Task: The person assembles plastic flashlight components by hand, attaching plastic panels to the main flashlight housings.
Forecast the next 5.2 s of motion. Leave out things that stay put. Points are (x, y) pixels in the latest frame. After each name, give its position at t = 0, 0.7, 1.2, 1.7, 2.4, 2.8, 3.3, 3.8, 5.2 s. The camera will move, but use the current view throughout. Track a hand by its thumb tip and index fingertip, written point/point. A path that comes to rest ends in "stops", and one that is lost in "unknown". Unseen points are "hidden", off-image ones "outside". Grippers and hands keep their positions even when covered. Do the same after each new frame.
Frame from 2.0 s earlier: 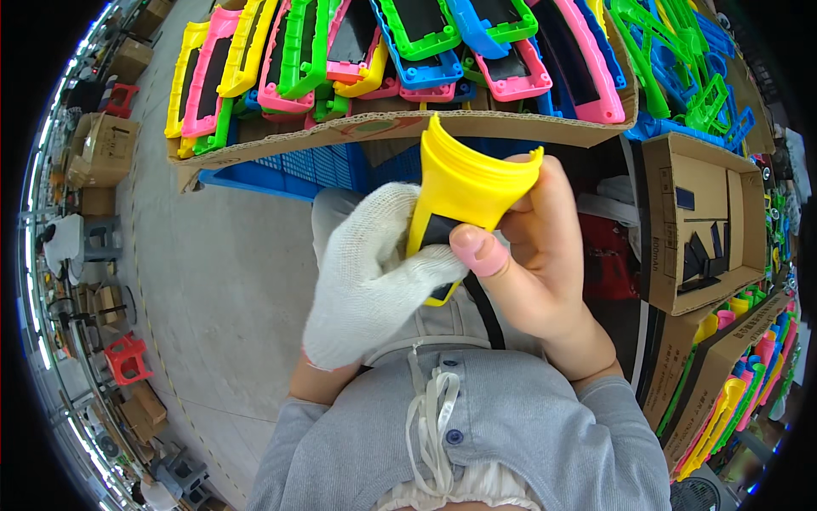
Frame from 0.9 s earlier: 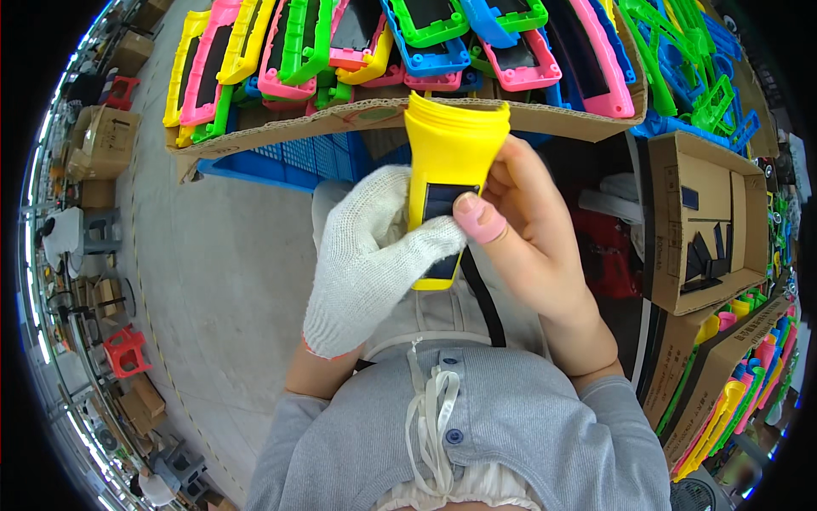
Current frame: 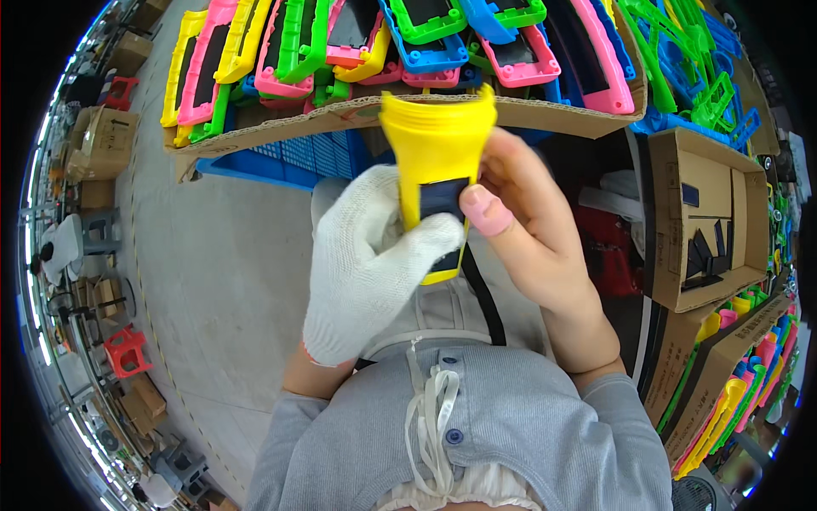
yellow flashlight housing with black panel: (438, 189) (383, 190) (456, 225) (420, 236) (358, 10) stops
green flashlight housing: hidden hidden hidden hidden hidden (652, 32) outside outside (444, 243)
left hand: (456, 223)/(442, 189) (426, 228)/(395, 179) (382, 244)/(376, 173) (443, 285)/(441, 274) (255, 265)/(304, 256) (289, 225)/(329, 232) (290, 234)/(328, 232) (300, 237)/(330, 231) (443, 278)/(469, 240)
right hand: (461, 199)/(452, 147) (446, 242)/(449, 203) (486, 185)/(461, 147) (432, 216)/(423, 149) outside/(455, 18) (642, 62)/(649, 61) outside/(659, 10) unknown

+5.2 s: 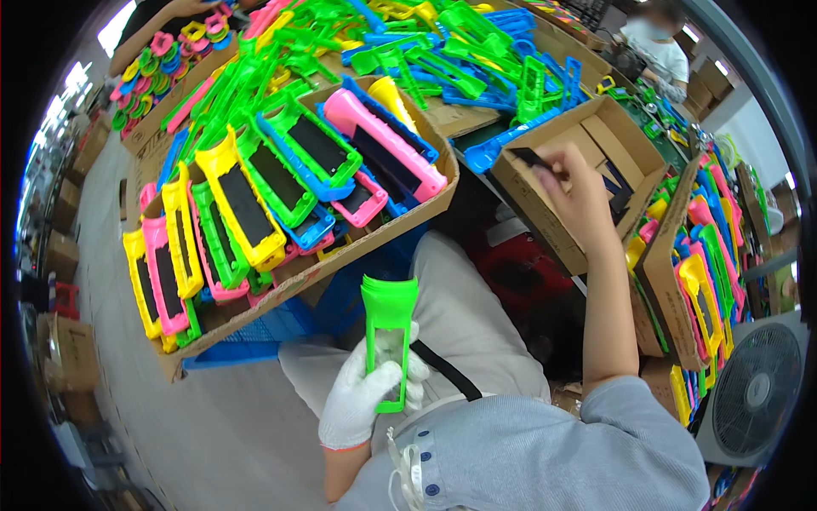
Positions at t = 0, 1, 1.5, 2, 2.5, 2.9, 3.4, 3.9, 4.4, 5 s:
green flashlight housing: (388, 342) (384, 317) (371, 301) (376, 301) (393, 311) (380, 301) (356, 320) (372, 350) (153, 221) (161, 253)
black solar panel: (534, 160) (443, 324) (394, 332) (394, 329) (394, 338) (382, 325) (365, 339) (382, 374) (265, 325) (161, 259)
left hand: (399, 366)/(406, 331) (378, 336)/(385, 310) (370, 337)/(363, 306) (384, 339)/(372, 303) (393, 344)/(390, 326) (389, 328)/(380, 323) (372, 342)/(353, 321) (382, 360)/(366, 315) (166, 233)/(144, 220) (148, 259)/(122, 234)
right hand: (534, 174)/(543, 166) (463, 340)/(465, 309) (406, 348)/(419, 348) (405, 351)/(413, 340) (399, 339)/(380, 289) (386, 318)/(375, 281) (392, 365)/(390, 341) (392, 392)/(367, 364) (394, 357)/(380, 340) (459, 79)/(452, 75)

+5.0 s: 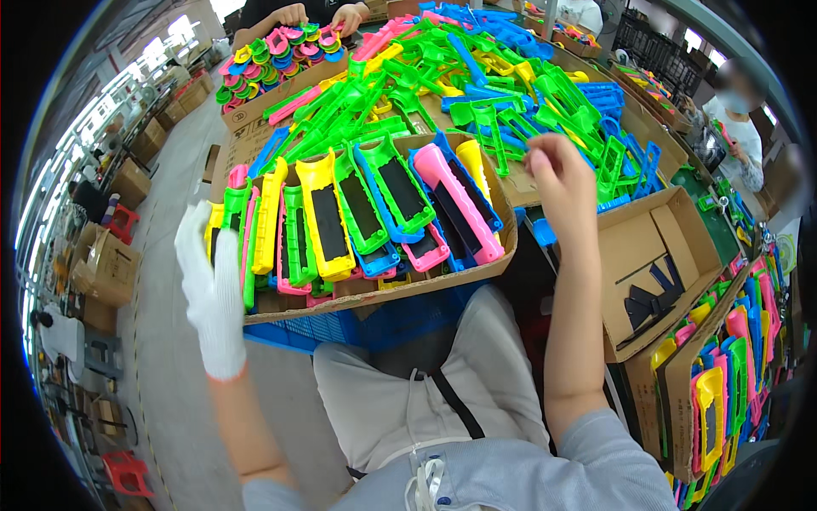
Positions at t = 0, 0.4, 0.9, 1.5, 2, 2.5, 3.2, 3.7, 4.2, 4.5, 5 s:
pink flashlight housing: (239, 175) (239, 175) (239, 175) (250, 184) (321, 122) (357, 140) (473, 309) (577, 493) hidden hidden hidden
pink flashlight housing: hidden hidden hidden hidden (387, 114) (355, 134) (355, 134) (355, 134) (355, 134) (355, 134) (347, 147)
left hand: (227, 236)/(209, 206) (240, 373)/(231, 344) (257, 378)/(255, 366) (256, 378)/(253, 368) (259, 387)/(259, 375) (328, 360)/(327, 340) (461, 402)/(422, 313) (491, 382)/(503, 359) (469, 389)/(477, 370) (421, 389)/(424, 372) (374, 394)/(375, 377)
right hand: (535, 155)/(530, 150) (478, 157)/(477, 154) (358, 105)/(363, 103) (275, 174)/(255, 181) (360, 131)/(375, 111) (454, 49)/(345, 142) (558, 263)/(417, 266) (592, 476)/(573, 490) (564, 422)/(572, 421) (381, 117)/(388, 101) (367, 141)/(380, 142)

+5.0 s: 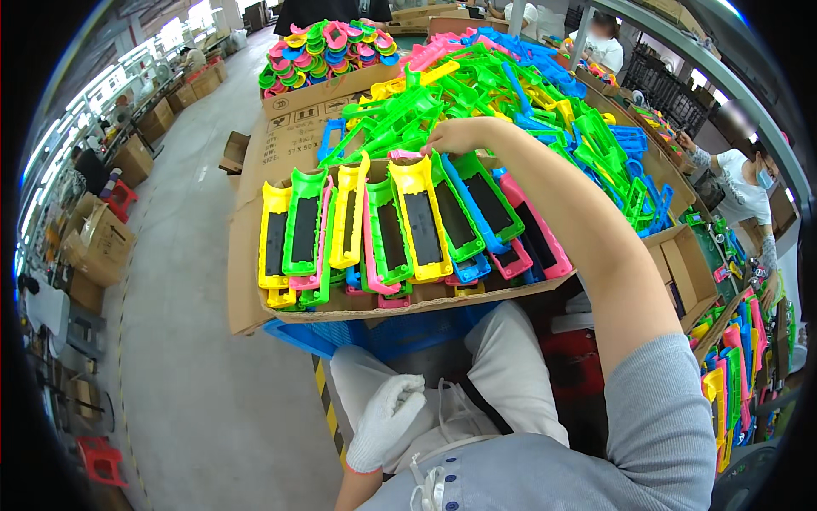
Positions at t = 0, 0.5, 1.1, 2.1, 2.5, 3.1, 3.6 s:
pink flashlight housing: (406, 155) (533, 146) (586, 433) hidden hidden hidden hidden
left hand: (418, 400)/(417, 384) (444, 384)/(449, 367) (420, 355)/(422, 358) (430, 351)/(429, 353) (427, 349)/(428, 351) (416, 329)/(419, 332) (424, 346)/(428, 349)
right hand: (426, 152)/(434, 156) (554, 101)/(529, 119) (592, 421)/(586, 435) (579, 477)/(581, 483) (623, 246)/(613, 236) (425, 57)/(417, 48) (462, 58)/(461, 58)

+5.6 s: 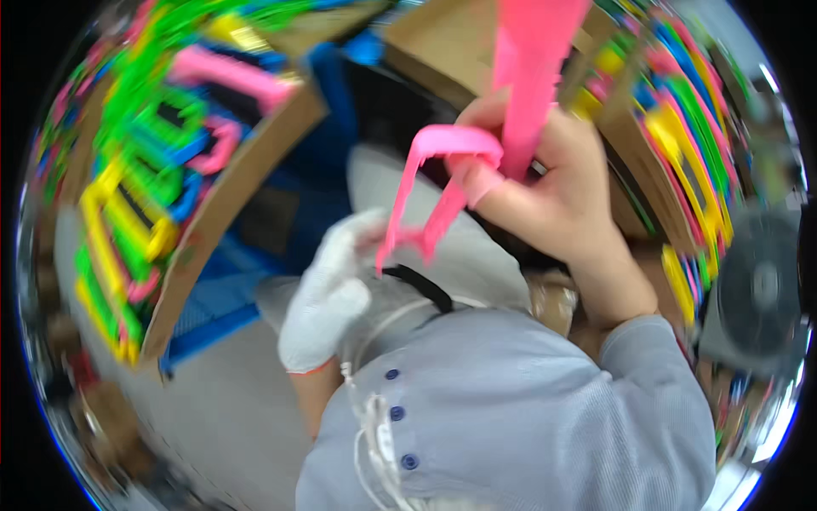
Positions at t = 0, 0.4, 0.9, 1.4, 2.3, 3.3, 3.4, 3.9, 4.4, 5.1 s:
pink flashlight housing: (437, 192) (598, 320) hidden hidden hidden hidden hidden hidden hidden hidden
pink flashlight housing: (530, 70) (613, 289) (415, 281) (368, 273) (321, 292) (262, 242) (261, 246) (274, 248) (273, 239) (254, 251)
black solar panel: hidden hidden hidden (563, 53) (279, 228) (285, 250) (289, 256) (289, 270) (283, 261) (272, 263)
left hand: (354, 278)/(382, 221) (412, 216)/(428, 201) (429, 306)/(419, 238) (356, 269)/(393, 258) (304, 258)/(355, 268) (247, 268)/(270, 236) (254, 267)/(268, 235) (309, 265)/(290, 226) (302, 247)/(281, 229) (278, 264)/(246, 246)
right hand: (452, 178)/(452, 141) (598, 324)/(611, 317) (438, 318)/(438, 299) (538, 66)/(544, 49) (319, 241)/(252, 200) (296, 275)/(331, 267) (298, 276)/(327, 270) (280, 242)/(271, 214) (281, 252)/(269, 221) (321, 285)/(311, 264)

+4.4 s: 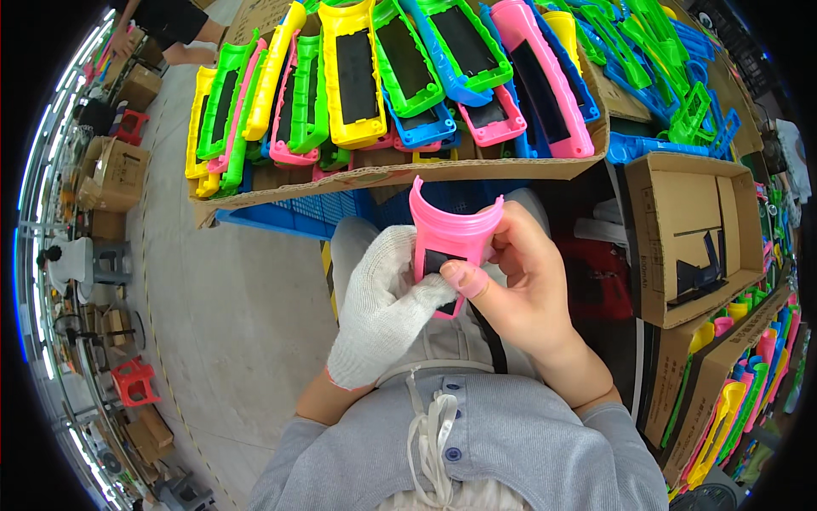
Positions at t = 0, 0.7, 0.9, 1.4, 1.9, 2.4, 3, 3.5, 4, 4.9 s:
pink flashlight housing: (449, 252) (406, 232) (404, 253) (422, 290) (412, 33) (401, 48) stops
black solar panel: (442, 277) (414, 257) (416, 273) (420, 319) (403, 51) (397, 57) stops
green flashlight housing: hidden hidden hidden hidden outside outside outside outside (525, 4) hidden
left hand: (459, 274)/(448, 238) (422, 266)/(404, 223) (426, 283)/(411, 231) (374, 279)/(425, 220) (394, 267)/(388, 252) (379, 254)/(362, 235) (373, 240)/(358, 223) (368, 242)/(362, 236) (364, 248)/(359, 242) (348, 149)/(361, 132)
right hand: (448, 269)/(456, 232) (434, 305)/(436, 279) (442, 292)/(445, 270) (423, 342)/(416, 305) (396, 55)/(455, 57) (381, 1)/outside outside outside outside (510, 102)/(526, 77)

